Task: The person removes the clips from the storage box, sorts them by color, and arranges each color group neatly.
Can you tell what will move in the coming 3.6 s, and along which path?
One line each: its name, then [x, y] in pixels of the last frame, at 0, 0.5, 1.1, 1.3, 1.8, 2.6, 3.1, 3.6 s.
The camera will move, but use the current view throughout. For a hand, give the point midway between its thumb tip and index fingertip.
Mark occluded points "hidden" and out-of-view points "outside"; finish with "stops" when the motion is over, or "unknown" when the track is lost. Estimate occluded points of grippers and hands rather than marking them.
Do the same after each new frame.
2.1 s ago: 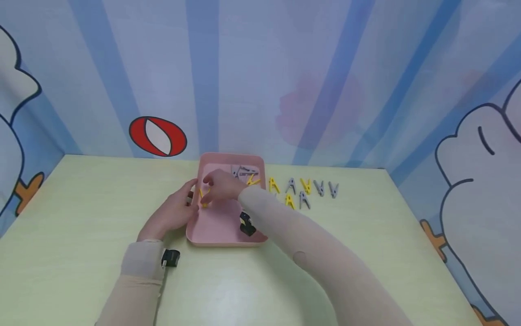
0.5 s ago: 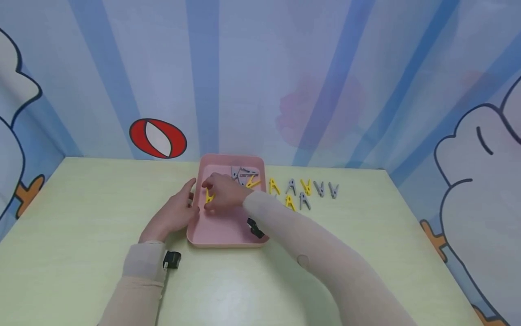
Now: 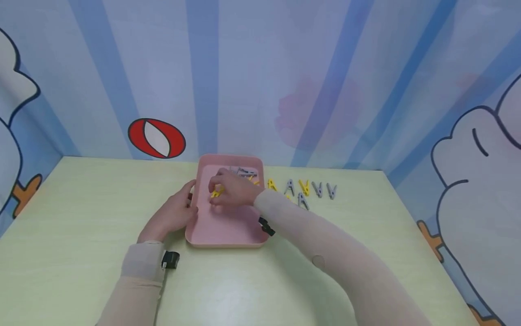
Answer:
yellow clip: [215, 194] [230, 189] [268, 181] [286, 187] [315, 201] [316, 208] [317, 210] [318, 212]
right hand: [215, 195] [228, 190] [264, 181] [281, 186] [307, 201] [308, 208] [304, 197] [281, 183]

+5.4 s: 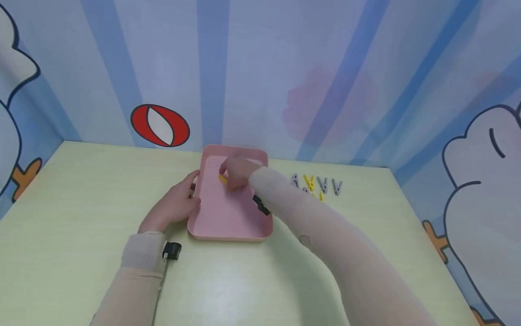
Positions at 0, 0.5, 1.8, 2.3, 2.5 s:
yellow clip: [223, 179] [221, 181] [238, 176] [255, 172] [272, 169]
right hand: [227, 178] [226, 179] [238, 177] [252, 173] [266, 170]

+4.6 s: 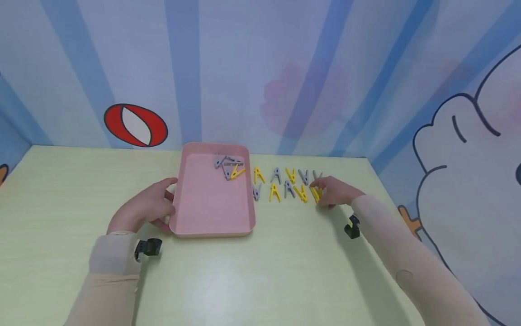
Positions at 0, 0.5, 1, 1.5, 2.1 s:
right hand: [309, 193] [309, 194] [310, 194] [290, 175] [252, 153]

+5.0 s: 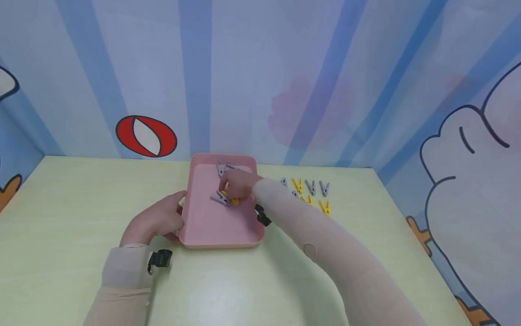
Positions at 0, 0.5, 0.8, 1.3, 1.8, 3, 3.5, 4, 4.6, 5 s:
yellow clip: [230, 197] [234, 196] [238, 195] [246, 191] [263, 191] [269, 225] stops
right hand: [226, 190] [230, 190] [234, 190] [244, 185] [261, 184] [266, 217] [264, 217] [265, 210] [256, 184] [240, 188]

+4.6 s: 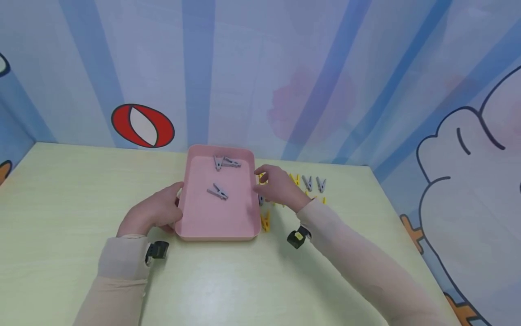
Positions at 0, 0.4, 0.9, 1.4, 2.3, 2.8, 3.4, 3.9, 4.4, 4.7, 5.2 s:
gray clip: [218, 192] [218, 192] [218, 192] [213, 189] [224, 185] [236, 182] [248, 181] [264, 186] [277, 204] [279, 214] [278, 220]
right hand: [254, 179] [237, 182] [220, 187] [218, 188] [229, 184] [240, 179] [248, 177] [262, 181] [273, 199] [277, 212] [275, 218]

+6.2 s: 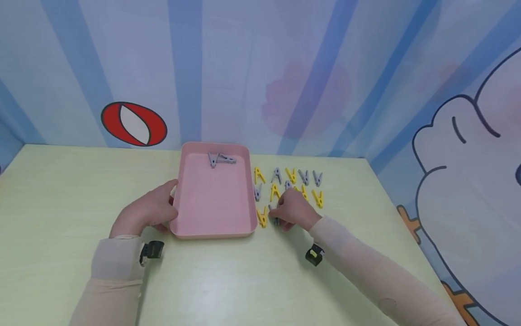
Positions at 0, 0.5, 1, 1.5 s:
right hand: [271, 213] [271, 201] [259, 165] [238, 163]

